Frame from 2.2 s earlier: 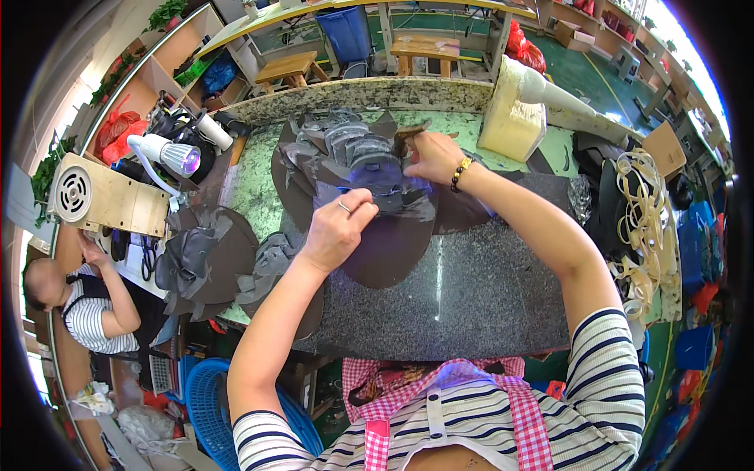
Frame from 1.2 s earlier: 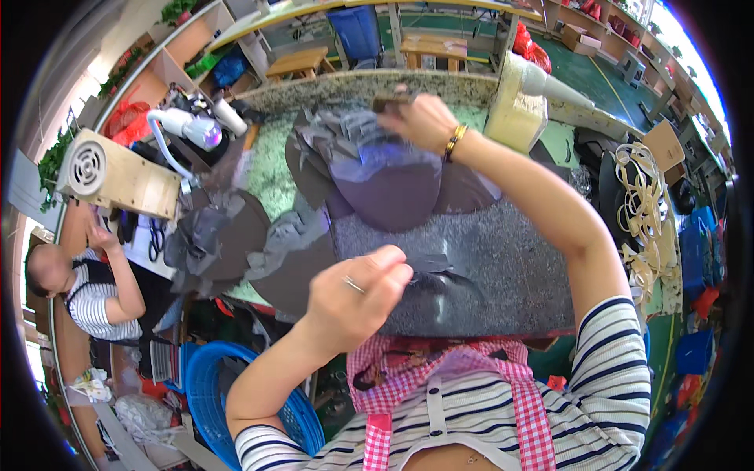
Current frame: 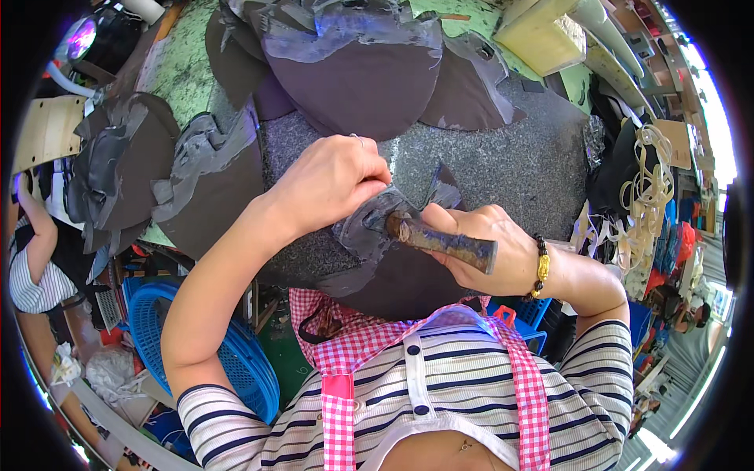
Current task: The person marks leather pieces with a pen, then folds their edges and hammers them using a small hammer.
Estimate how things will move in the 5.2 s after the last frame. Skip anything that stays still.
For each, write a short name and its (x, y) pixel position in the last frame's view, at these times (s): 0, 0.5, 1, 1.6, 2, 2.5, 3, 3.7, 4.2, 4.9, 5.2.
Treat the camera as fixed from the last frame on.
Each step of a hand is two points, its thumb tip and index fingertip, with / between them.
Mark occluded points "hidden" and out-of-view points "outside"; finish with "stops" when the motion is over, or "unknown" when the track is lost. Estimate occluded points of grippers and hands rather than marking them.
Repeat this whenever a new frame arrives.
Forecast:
small rusty hammer: (441, 240) (449, 184) (457, 172) (437, 179) (430, 162) (419, 172) (408, 194) (456, 157) (435, 155) (419, 166) (484, 133)
dark brown leather piece: (395, 265) (407, 252) (408, 246) (409, 247) (411, 244) (408, 247) (402, 263) (410, 240) (413, 239) (414, 244) (426, 239)
left hand: (380, 188)/(378, 179) (359, 193)/(382, 182) (370, 205)/(376, 187) (361, 207)/(362, 188) (365, 211)/(370, 197) (360, 227)/(364, 210) (353, 247)/(355, 230) (373, 197)/(371, 177) (375, 200)/(373, 185) (376, 207)/(372, 195) (386, 207)/(389, 194)
right hand: (433, 251)/(427, 220) (434, 200)/(425, 183) (433, 197)/(425, 176) (430, 194)/(424, 176) (417, 190)/(409, 165) (413, 199)/(396, 176) (412, 215)/(377, 192) (438, 179)/(431, 164) (419, 183)/(417, 159) (422, 191)/(406, 166) (454, 168)/(440, 141)

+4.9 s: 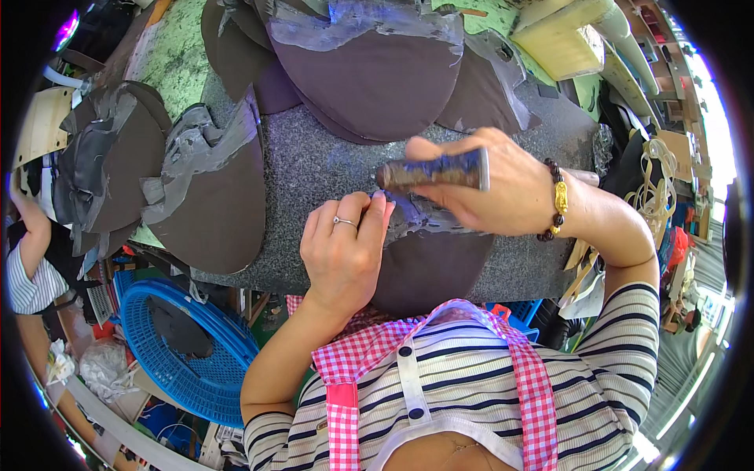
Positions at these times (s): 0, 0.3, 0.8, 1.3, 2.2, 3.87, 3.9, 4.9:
small rusty hammer: (434, 172) (505, 141) (488, 262) (478, 172) outside (481, 207) (474, 212) (486, 248)
dark brown leather piece: (424, 252) (433, 247) (405, 254) (408, 242) (227, 171) stops
dark brown leather piece: (368, 68) (368, 68) (368, 68) (368, 68) (380, 68) (431, 258) (430, 259) (418, 272)
left hand: (383, 211)/(381, 198) (395, 211)/(400, 199) (416, 205)/(435, 204) (392, 194)/(387, 167) (340, 9)/outside (380, 251)/(395, 225) (380, 252)/(394, 225) (378, 234)/(368, 213)
right hand: (436, 197)/(421, 172) (471, 176)/(458, 146) (475, 271)/(482, 251) (469, 205)/(460, 195) (443, 5)/outside (454, 234)/(442, 211) (451, 234)/(441, 210) (465, 266)/(471, 248)

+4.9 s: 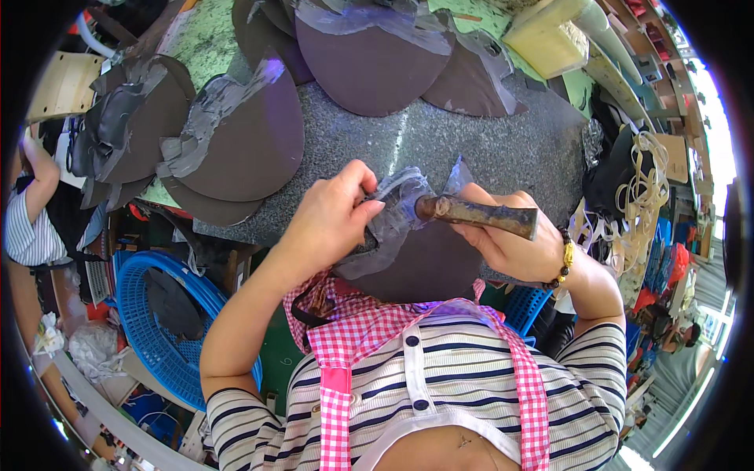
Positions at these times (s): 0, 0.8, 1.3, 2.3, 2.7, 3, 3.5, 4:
small rusty hammer: (476, 214) (473, 216) (477, 173) (463, 172) (449, 175) (447, 161) (432, 171) (426, 168)
dark brown leather piece: (412, 247) (411, 240) (418, 237) (425, 233) (422, 237) (419, 237) (417, 239) (415, 242)
left hand: (374, 201)/(367, 181) (384, 181)/(398, 172) (382, 181)/(402, 171) (380, 200)/(388, 182) (370, 206)/(375, 189) (365, 210)/(376, 194) (362, 221)/(372, 204) (370, 197)/(366, 193)
right hand: (457, 232)/(461, 213) (459, 231)/(449, 208) (454, 198)/(451, 178) (444, 190)/(437, 172) (440, 194)/(431, 174) (433, 183)/(420, 163) (439, 204)/(412, 166) (419, 187)/(402, 168)

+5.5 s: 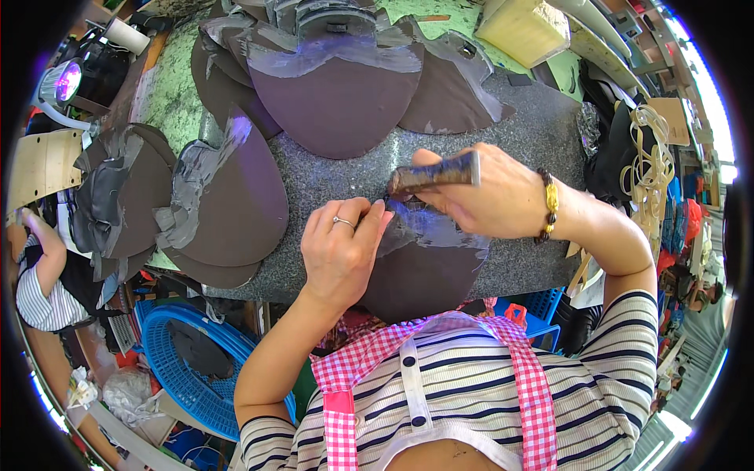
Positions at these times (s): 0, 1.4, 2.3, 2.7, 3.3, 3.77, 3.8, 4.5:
small rusty hammer: (436, 173) (369, 6) (361, 13) (461, 200) (454, 276) (464, 270) (473, 254) (466, 233)
dark brown leather piece: (421, 259) (210, 208) stops
dark brown leather piece: (336, 88) (351, 148) (500, 316) (404, 277) (388, 289) (400, 284) (402, 281) (407, 277)
left hand: (384, 220)/(381, 206) (307, 110)/(319, 89) (397, 252)/(405, 234) (368, 213)/(357, 194) (365, 239)/(359, 226) (386, 227)/(394, 213) (385, 227)/(394, 214) (378, 236)/(388, 221)
right hand: (427, 198)/(413, 181) (354, 39)/(373, 35) (351, 68)/(364, 39) (451, 220)/(437, 207) (445, 286)/(440, 257) (447, 276)/(439, 255) (452, 267)/(443, 249) (447, 240)/(442, 222)

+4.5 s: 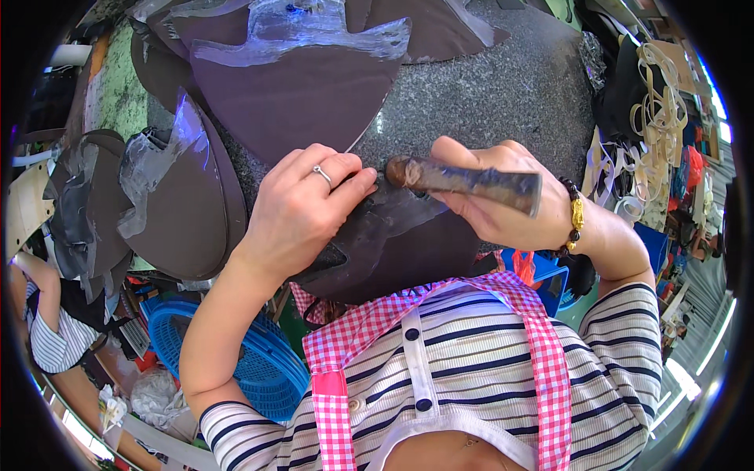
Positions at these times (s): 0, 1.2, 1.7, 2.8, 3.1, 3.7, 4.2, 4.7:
small rusty hammer: (464, 181) (445, 140) (421, 146) (413, 136) (472, 134) (443, 111) (439, 135) (427, 134)
dark brown leather piece: (398, 241) (405, 244) (407, 245) (403, 240) (420, 230) (422, 224) stops
left hand: (361, 194)/(370, 176) (344, 212)/(350, 196) (343, 222)/(347, 207) (341, 191)/(337, 189) (369, 173)/(369, 151) (370, 178)/(373, 163) (369, 183)/(366, 166) (371, 184)/(369, 172)
right hand: (443, 191)/(434, 170) (423, 180)/(404, 159) (407, 189)/(389, 172) (402, 175)/(384, 152) (452, 159)/(443, 138) (427, 153)/(408, 137) (430, 164)/(426, 150) (418, 163)/(400, 136)

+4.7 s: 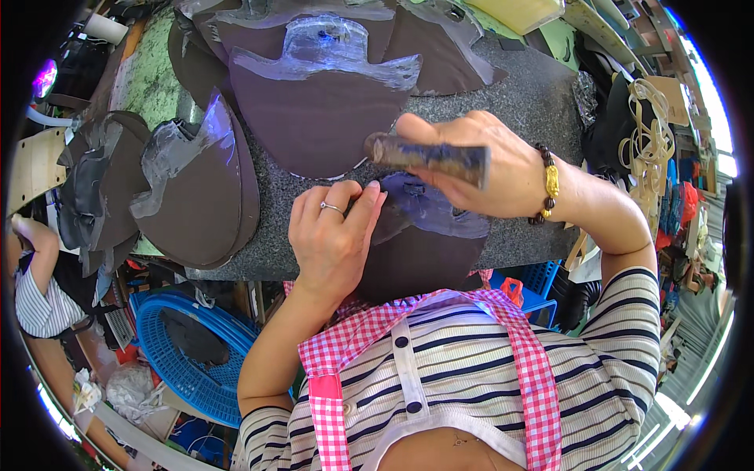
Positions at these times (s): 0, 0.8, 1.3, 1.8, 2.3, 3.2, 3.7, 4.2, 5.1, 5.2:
small rusty hammer: (428, 157) hidden hidden hidden hidden (456, 180) (517, 247) (491, 274) (502, 240) (498, 239)
dark brown leather piece: (421, 240) hidden hidden hidden hidden hidden (187, 186) stops
dark brown leather piece: (322, 99) hidden hidden hidden hidden (385, 252) (416, 272) (419, 284) stops
left hand: (374, 199)/(374, 187) (280, 47)/(259, 40) (403, 37)/(404, 20) (518, 122)/(519, 111) (479, 116)/(478, 107) (393, 236)/(392, 226) (413, 227)/(401, 210) (403, 235)/(389, 230) (417, 230)/(433, 219) (415, 228)/(432, 215)
right hand: (418, 181)/(404, 156) (416, 70)/(423, 43) (404, 43)/(412, 24) (505, 114)/(497, 114) (509, 116)/(503, 108) (458, 240)/(431, 202) (504, 262)/(501, 247) (471, 289)/(473, 271) (485, 255)/(483, 239) (483, 257)/(481, 240)

